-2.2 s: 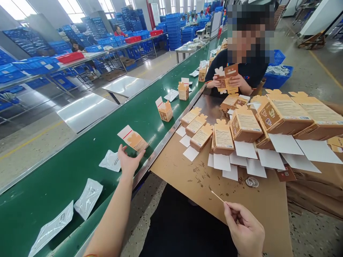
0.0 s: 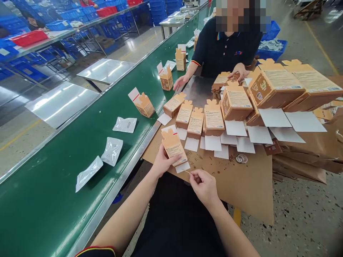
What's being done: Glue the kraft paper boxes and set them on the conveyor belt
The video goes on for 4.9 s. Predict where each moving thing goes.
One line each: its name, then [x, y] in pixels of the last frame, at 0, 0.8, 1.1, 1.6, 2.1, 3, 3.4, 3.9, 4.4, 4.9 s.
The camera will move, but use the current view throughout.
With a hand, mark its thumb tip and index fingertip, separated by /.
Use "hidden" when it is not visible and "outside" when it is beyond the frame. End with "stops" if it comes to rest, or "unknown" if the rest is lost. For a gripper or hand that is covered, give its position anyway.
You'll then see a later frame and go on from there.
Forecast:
cotton glue swab: [189, 173] [210, 179] [207, 180] [208, 173] [223, 169] [250, 162] [228, 166] [187, 165] [201, 170] [203, 179]
kraft paper box: [174, 146] [182, 161] [166, 157] [110, 138] [141, 107] stops
kraft paper box: [174, 104] [174, 104] [174, 104] [174, 104] [174, 104] [158, 144] [170, 142] [169, 144] [173, 150] [173, 152]
left hand: [181, 155]/[172, 144] [187, 169]/[176, 155] [174, 163]/[160, 153] [134, 143]/[115, 139] [149, 115]/[146, 111] [162, 151]/[159, 142] [174, 150]/[165, 141] [176, 153]/[166, 142] [181, 162]/[169, 148] [176, 160]/[166, 150]
right hand: [191, 173]/[189, 179] [217, 183]/[213, 189] [214, 184]/[211, 189] [214, 176]/[214, 180] unknown

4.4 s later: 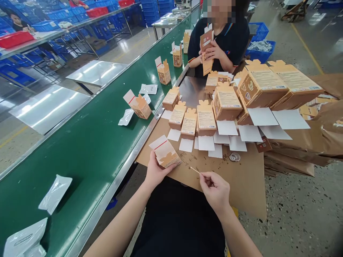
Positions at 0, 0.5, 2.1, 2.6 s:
cotton glue swab: [195, 171] [197, 180] [246, 174] [240, 159]
kraft paper box: [166, 153] [166, 154] [151, 78] [151, 78]
kraft paper box: [171, 98] [171, 98] [157, 92] [162, 146]
left hand: [176, 164]/[163, 151] [171, 162]/[160, 152] [156, 101]/[150, 98] [170, 159]/[165, 150]
right hand: [202, 174]/[199, 180] [206, 184]/[203, 191] [255, 183]/[250, 185] [243, 159]/[243, 166]

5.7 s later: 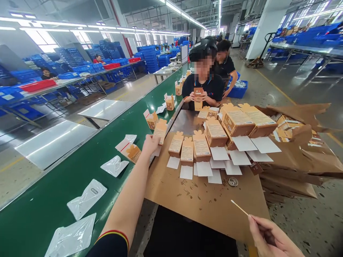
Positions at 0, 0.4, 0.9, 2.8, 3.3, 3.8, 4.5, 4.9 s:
cotton glue swab: [240, 208] [237, 184] [208, 197] [209, 197] hidden hidden [237, 183] [194, 199]
kraft paper box: [160, 131] [169, 171] [176, 175] [99, 173] [144, 129] stops
kraft paper box: hidden hidden [167, 137] [167, 137] [167, 137] [149, 138] [170, 180] [169, 179]
left hand: [159, 138]/[154, 136] [173, 183]/[168, 174] [181, 187]/[173, 174] [121, 176]/[107, 174] [151, 145]/[149, 142] [151, 144]/[147, 143] [173, 188]/[166, 178] [174, 186]/[167, 176]
right hand: [247, 216]/[246, 220] [240, 185]/[240, 192] [215, 201]/[213, 205] [213, 203]/[218, 205] unknown

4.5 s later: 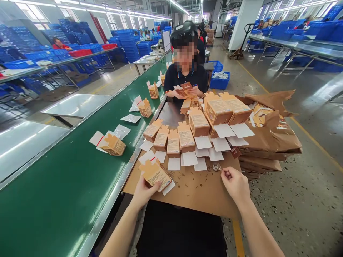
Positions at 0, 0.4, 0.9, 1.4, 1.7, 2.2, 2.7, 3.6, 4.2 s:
cotton glue swab: [220, 168] [182, 189] [178, 189] [188, 198] [186, 198] [200, 191] [214, 183] [186, 184] [180, 187]
kraft paper box: [156, 173] [155, 173] [157, 176] [162, 180] [113, 182] [83, 171] stops
kraft paper box: [152, 130] [152, 130] [152, 130] [152, 130] [152, 130] [152, 130] [154, 129] [151, 170] [156, 176]
left hand: [160, 181]/[153, 173] [160, 179]/[155, 170] [165, 186]/[157, 172] [169, 189]/[162, 177] [131, 183]/[115, 178] [91, 187]/[66, 191] [152, 130]/[149, 131] [158, 177]/[149, 168] [165, 186]/[154, 175]
right hand: [221, 168]/[222, 175] [189, 190]/[187, 196] [184, 191]/[182, 198] [193, 199]/[192, 208] [192, 201]/[191, 208] unknown

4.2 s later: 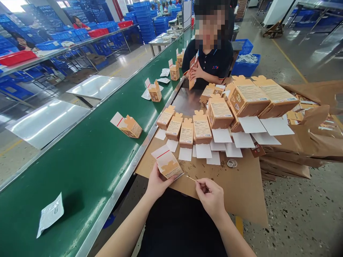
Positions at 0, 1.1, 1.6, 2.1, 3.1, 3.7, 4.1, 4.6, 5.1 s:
cotton glue swab: [191, 178] hidden [232, 184] [238, 167] [189, 175] [196, 187] [202, 186] [217, 183] [242, 171]
kraft paper box: [168, 164] [131, 118] stops
kraft paper box: [166, 117] [166, 117] [164, 115] [159, 157] [169, 159] [173, 166] [104, 162] [138, 117] [138, 117]
kraft paper box: hidden hidden hidden hidden [164, 117] [164, 117] [164, 117] [164, 117] [146, 120]
left hand: [176, 175]/[165, 162] [120, 163]/[102, 162] [165, 117]/[161, 119] [165, 167]/[162, 158] [177, 172]/[167, 161] [180, 175]/[168, 165] [125, 164]/[106, 165] [141, 137]/[133, 131] [150, 124]/[145, 123]

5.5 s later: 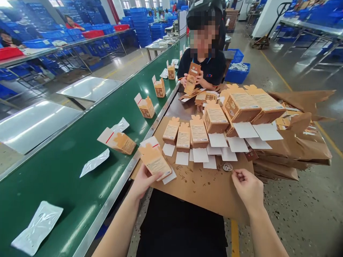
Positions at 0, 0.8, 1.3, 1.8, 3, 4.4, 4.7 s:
cotton glue swab: [232, 170] [177, 182] [196, 191] [199, 189] [197, 190] [231, 170] [199, 181]
kraft paper box: [155, 160] [162, 164] [166, 172] [166, 172] [105, 157] [128, 135] [128, 135]
kraft paper box: hidden [157, 127] [157, 127] [157, 127] [157, 127] [161, 165] [165, 163]
left hand: [163, 173]/[157, 161] [170, 177]/[161, 163] [173, 182]/[162, 169] [173, 182]/[162, 167] [124, 161]/[105, 156] [167, 174]/[161, 162] [170, 173]/[162, 161]
right hand: [231, 168]/[233, 175] [181, 184]/[180, 191] [203, 194]/[200, 200] [207, 193]/[204, 199] [202, 193]/[204, 197] [233, 169]/[234, 176] [207, 185]/[204, 189]

